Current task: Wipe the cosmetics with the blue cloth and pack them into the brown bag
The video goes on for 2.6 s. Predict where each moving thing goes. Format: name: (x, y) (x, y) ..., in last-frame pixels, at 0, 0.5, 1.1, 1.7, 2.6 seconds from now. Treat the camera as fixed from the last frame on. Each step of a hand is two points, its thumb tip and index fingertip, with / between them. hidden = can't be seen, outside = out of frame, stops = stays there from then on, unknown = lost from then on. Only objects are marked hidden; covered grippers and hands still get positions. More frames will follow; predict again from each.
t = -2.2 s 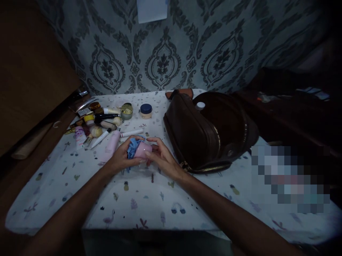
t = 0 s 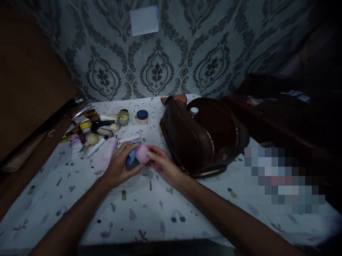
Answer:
blue cloth: (132, 158) (137, 156) (129, 155) (127, 165) (136, 156)
left hand: (142, 162)/(142, 145) (145, 164)/(146, 149) (145, 163)/(141, 147) (138, 151)/(133, 156) (141, 159)/(144, 143)
right hand: (147, 152)/(144, 149) (147, 151)/(143, 147) (144, 158)/(144, 143) (141, 159)/(147, 143) (147, 149)/(148, 148)

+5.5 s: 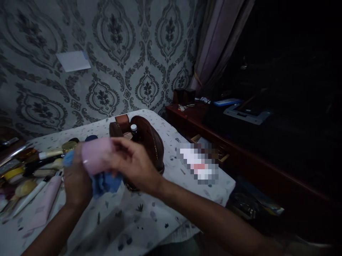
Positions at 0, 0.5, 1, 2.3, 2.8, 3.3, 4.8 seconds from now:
pink cosmetic jar: (98, 156) (129, 140) (129, 144) (127, 146) (127, 146) hidden hidden
blue cloth: hidden (113, 166) (112, 166) (112, 168) (110, 173) (82, 189) (65, 176)
right hand: (97, 155)/(100, 145) (130, 145)/(131, 140) (129, 148)/(128, 145) (127, 135)/(130, 136) unknown

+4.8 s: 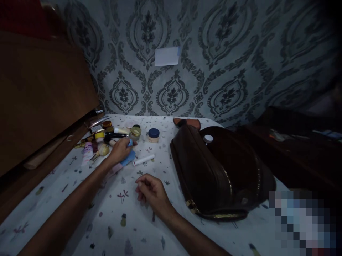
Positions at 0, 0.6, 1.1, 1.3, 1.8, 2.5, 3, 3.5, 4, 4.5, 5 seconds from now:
blue cloth: (128, 155) (133, 143) (133, 143) (133, 147) (144, 146) (136, 173) (137, 173) (134, 174) (133, 164) (138, 168) (135, 175)
frosted glass jar with gold lid: (135, 134) (137, 134) (140, 144) (141, 145) (142, 144) (151, 158) (145, 159) (161, 154) (149, 175) (146, 180) (152, 171)
left hand: (129, 144)/(135, 143) (139, 137)/(137, 129) (139, 136)/(138, 134) (144, 143)/(141, 139) (151, 147)/(144, 145) (145, 157)/(149, 153) (143, 166)/(140, 159) (134, 164)/(138, 161) (138, 156)/(141, 151) (147, 164)/(150, 166) (135, 150)/(139, 151)
right hand: (136, 182)/(136, 185) (139, 180)/(138, 183) (138, 180)/(139, 183) (142, 177)/(142, 180) (150, 171)/(152, 165) (151, 165)/(158, 154) (145, 166)/(146, 149) (158, 152)/(168, 146) (154, 171)/(154, 165) (140, 188)/(144, 173) (158, 168)/(157, 163)

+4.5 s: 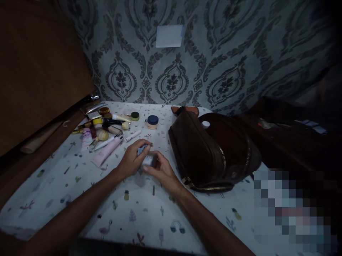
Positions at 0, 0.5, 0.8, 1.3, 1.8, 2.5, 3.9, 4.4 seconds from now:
blue cloth: (141, 150) (137, 158) (139, 161) (153, 155) (143, 151) (142, 150) (147, 147) (152, 153)
frosted glass jar with gold lid: (149, 160) (154, 152) (158, 151) (157, 160) (149, 158) (151, 155) (158, 149) (159, 152)
left hand: (149, 145)/(151, 148) (136, 134)/(139, 136) (140, 153)/(142, 139) (157, 158)/(159, 148) (147, 149)/(151, 147) (151, 151)/(150, 142) (155, 157)/(154, 141) (158, 166)/(156, 141)
right hand: (143, 166)/(146, 155) (160, 149)/(158, 146) (165, 144)/(156, 145) (159, 147)/(154, 149) (152, 154)/(146, 157) (155, 150)/(149, 154) (160, 149)/(160, 148) (159, 151)/(159, 149)

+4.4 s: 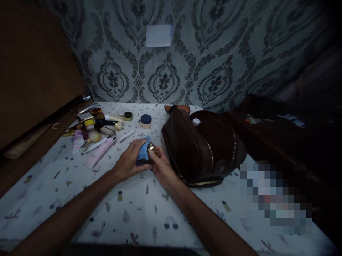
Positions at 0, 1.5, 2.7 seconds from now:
blue cloth: (144, 151) (135, 160) (130, 154)
frosted glass jar with gold lid: (151, 151) (144, 146) (147, 147)
left hand: (150, 164)/(148, 140) (141, 151)/(143, 151) (137, 140)/(135, 151)
right hand: (150, 149)/(152, 147) (147, 153)/(152, 139) (147, 153)/(153, 139)

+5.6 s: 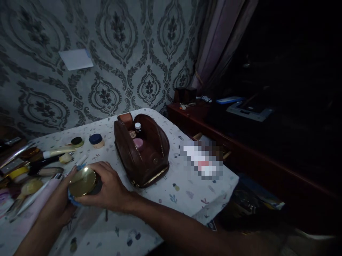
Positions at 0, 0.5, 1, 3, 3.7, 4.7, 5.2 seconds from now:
blue cloth: (72, 197) (101, 162) (128, 153) (120, 161) stops
frosted glass jar with gold lid: (84, 183) (113, 141) (149, 126) (141, 151) stops
left hand: (80, 168)/(86, 168) (115, 129)/(119, 128) (131, 154)/(139, 143) (125, 159)/(133, 149) stops
right hand: (75, 199)/(79, 170) (103, 158)/(106, 129) (143, 130)/(147, 123) (144, 158)/(142, 146) (142, 158)/(143, 150) stops

